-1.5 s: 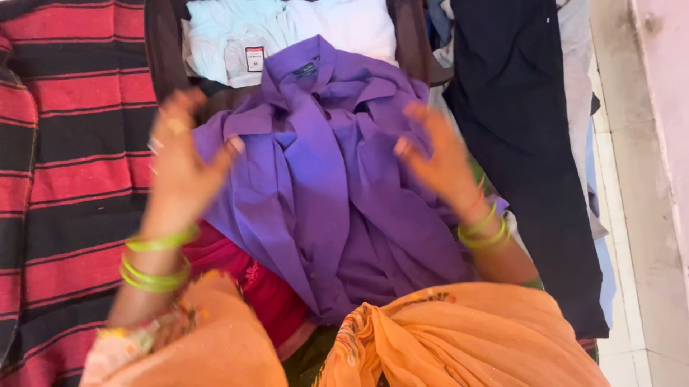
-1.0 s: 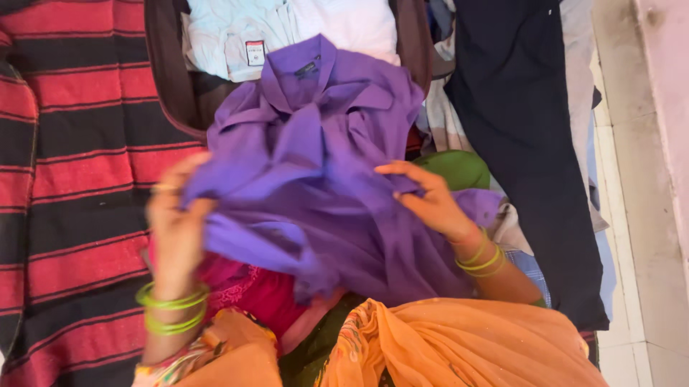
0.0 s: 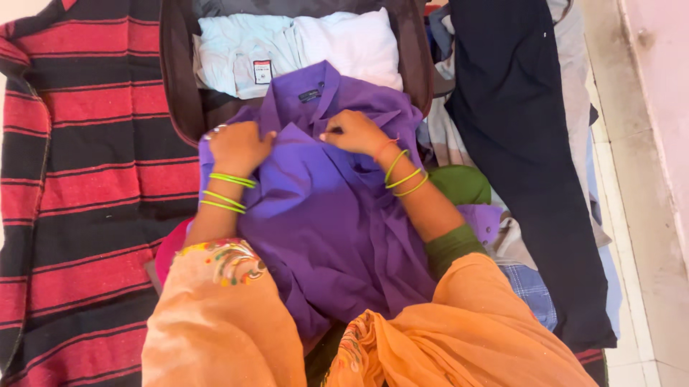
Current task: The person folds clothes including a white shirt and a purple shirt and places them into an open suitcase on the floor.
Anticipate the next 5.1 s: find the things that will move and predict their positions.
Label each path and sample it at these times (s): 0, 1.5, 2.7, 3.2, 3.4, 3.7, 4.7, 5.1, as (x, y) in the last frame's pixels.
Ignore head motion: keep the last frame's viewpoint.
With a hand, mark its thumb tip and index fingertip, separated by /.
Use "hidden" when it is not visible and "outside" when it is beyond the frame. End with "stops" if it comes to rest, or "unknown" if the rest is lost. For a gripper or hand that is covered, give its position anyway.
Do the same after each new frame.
left hand: (273, 137)/(252, 137) (179, 106)/(173, 97) (311, 152)/(303, 150) (310, 137)/(305, 144) (314, 137)/(308, 143) (319, 140)/(315, 146) (322, 142)/(322, 148) (322, 144)/(323, 148)
right hand: (323, 139)/(329, 135) (355, 123)/(359, 113) (340, 146)/(341, 141) (325, 142)/(328, 137) (323, 143)/(328, 142) (330, 143)/(331, 137) (335, 146)/(334, 142) (334, 148)/(334, 144)

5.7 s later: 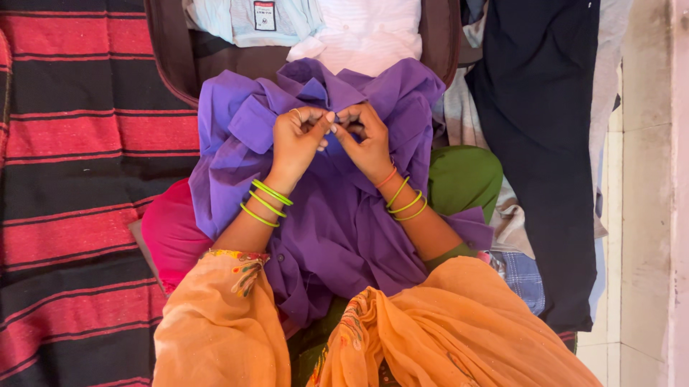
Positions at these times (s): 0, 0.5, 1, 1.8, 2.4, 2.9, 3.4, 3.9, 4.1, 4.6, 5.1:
purple button-up shirt: (326, 186) (328, 185) (339, 183) (328, 119) (337, 135) (330, 131) (331, 137) (333, 138) (334, 137) (341, 142) (339, 142)
left hand: (331, 114)/(333, 118) (327, 109)/(327, 116) (238, 71)/(236, 64) outside (319, 180)/(300, 137) (249, 148)/(239, 143) (187, 115)/(153, 89) (213, 105)/(195, 111) (213, 68)/(192, 85) (338, 211)/(321, 206) (350, 216)/(331, 204)
right hand: (334, 126)/(340, 118) (344, 115)/(339, 111) (416, 60)/(429, 52) outside (373, 152)/(389, 136) (372, 179)/(374, 171) (410, 169)/(406, 161) (378, 183)/(372, 165) (388, 179)/(381, 162) (405, 225)/(384, 210) (375, 168)/(369, 159)

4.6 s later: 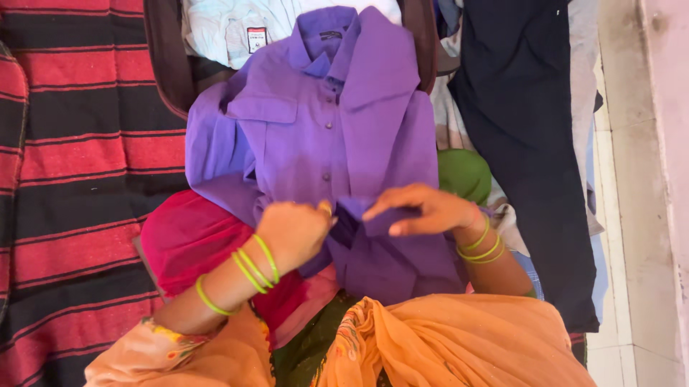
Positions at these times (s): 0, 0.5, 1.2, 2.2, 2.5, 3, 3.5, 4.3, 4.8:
purple button-up shirt: (328, 156) (328, 156) (324, 163) (319, 171) stops
left hand: (331, 223)/(314, 219) (344, 227)/(325, 217) (280, 141)/(266, 120) (313, 137)/(301, 139) (310, 135)/(306, 138) (315, 134)/(312, 137) (316, 134)/(312, 138) (318, 132)/(315, 137) (319, 133)/(318, 137)
right hand: (396, 234)/(374, 219) (364, 179)/(358, 170) (359, 124)/(351, 112) (336, 127)/(334, 117) (323, 129)/(325, 123) (324, 134)/(322, 130) (327, 135)/(323, 129) stops

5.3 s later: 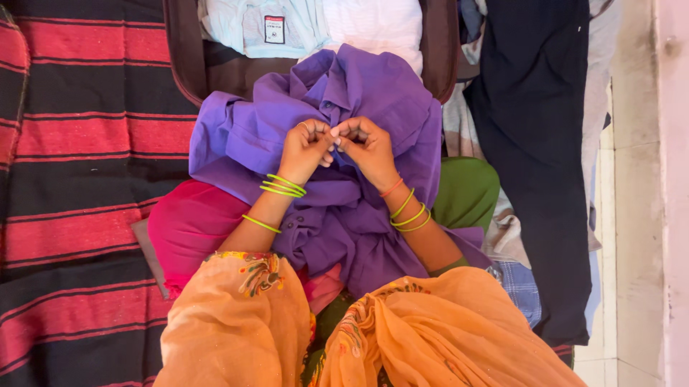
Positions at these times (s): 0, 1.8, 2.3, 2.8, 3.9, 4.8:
purple button-up shirt: (334, 170) (345, 116) (336, 132) (334, 140) stops
right hand: (339, 139)/(339, 131) outside (365, 193)/(356, 165) (371, 240)/(350, 211) (359, 86)/(359, 88) (347, 99)/(350, 99)

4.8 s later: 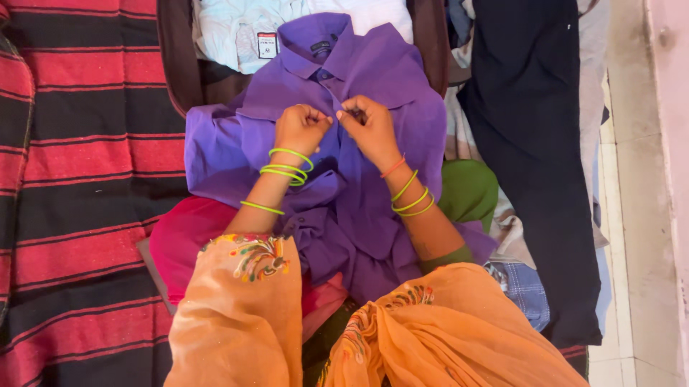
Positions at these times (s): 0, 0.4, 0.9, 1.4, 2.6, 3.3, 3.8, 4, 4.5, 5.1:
purple button-up shirt: (332, 158) (331, 155) (331, 158) (330, 159) (331, 159) (331, 154) (333, 118) (336, 101) (332, 141) (331, 150)
left hand: (330, 120)/(323, 125) (331, 118)/(329, 124) (331, 121)/(330, 126) (331, 123)/(332, 128) (328, 120)/(329, 123) (261, 113)/(233, 109) (179, 13)/(156, 5) outside (315, 197)/(317, 148) (215, 212)/(214, 190)
right hand: (339, 114)/(342, 114) (341, 123)/(341, 119) (347, 127)/(340, 122) (343, 129)/(340, 122) (342, 124)/(340, 120) (414, 104)/(428, 94) (472, 35)/(475, 35) (468, 26)/(481, 14) (337, 203)/(335, 159) (380, 207)/(369, 184)

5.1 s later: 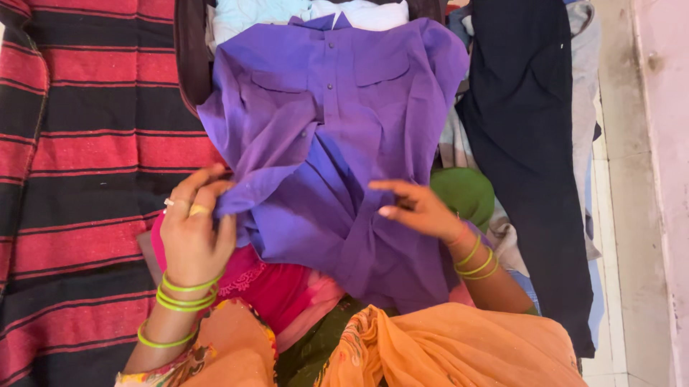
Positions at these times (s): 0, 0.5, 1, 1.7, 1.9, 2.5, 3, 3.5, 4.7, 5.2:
left hand: (224, 208)/(225, 186) (295, 315)/(293, 278) (326, 132)/(322, 120) (325, 132)/(324, 124) (339, 157)/(334, 151) (338, 144)/(327, 140) (340, 134)/(331, 137) (340, 131)/(336, 135) stops
right hand: (384, 212)/(374, 190) (383, 200)/(374, 186) (330, 151)/(333, 112) (347, 132)/(344, 121) (363, 136)/(360, 130) (354, 136)/(356, 129) (349, 135)/(352, 130) stops

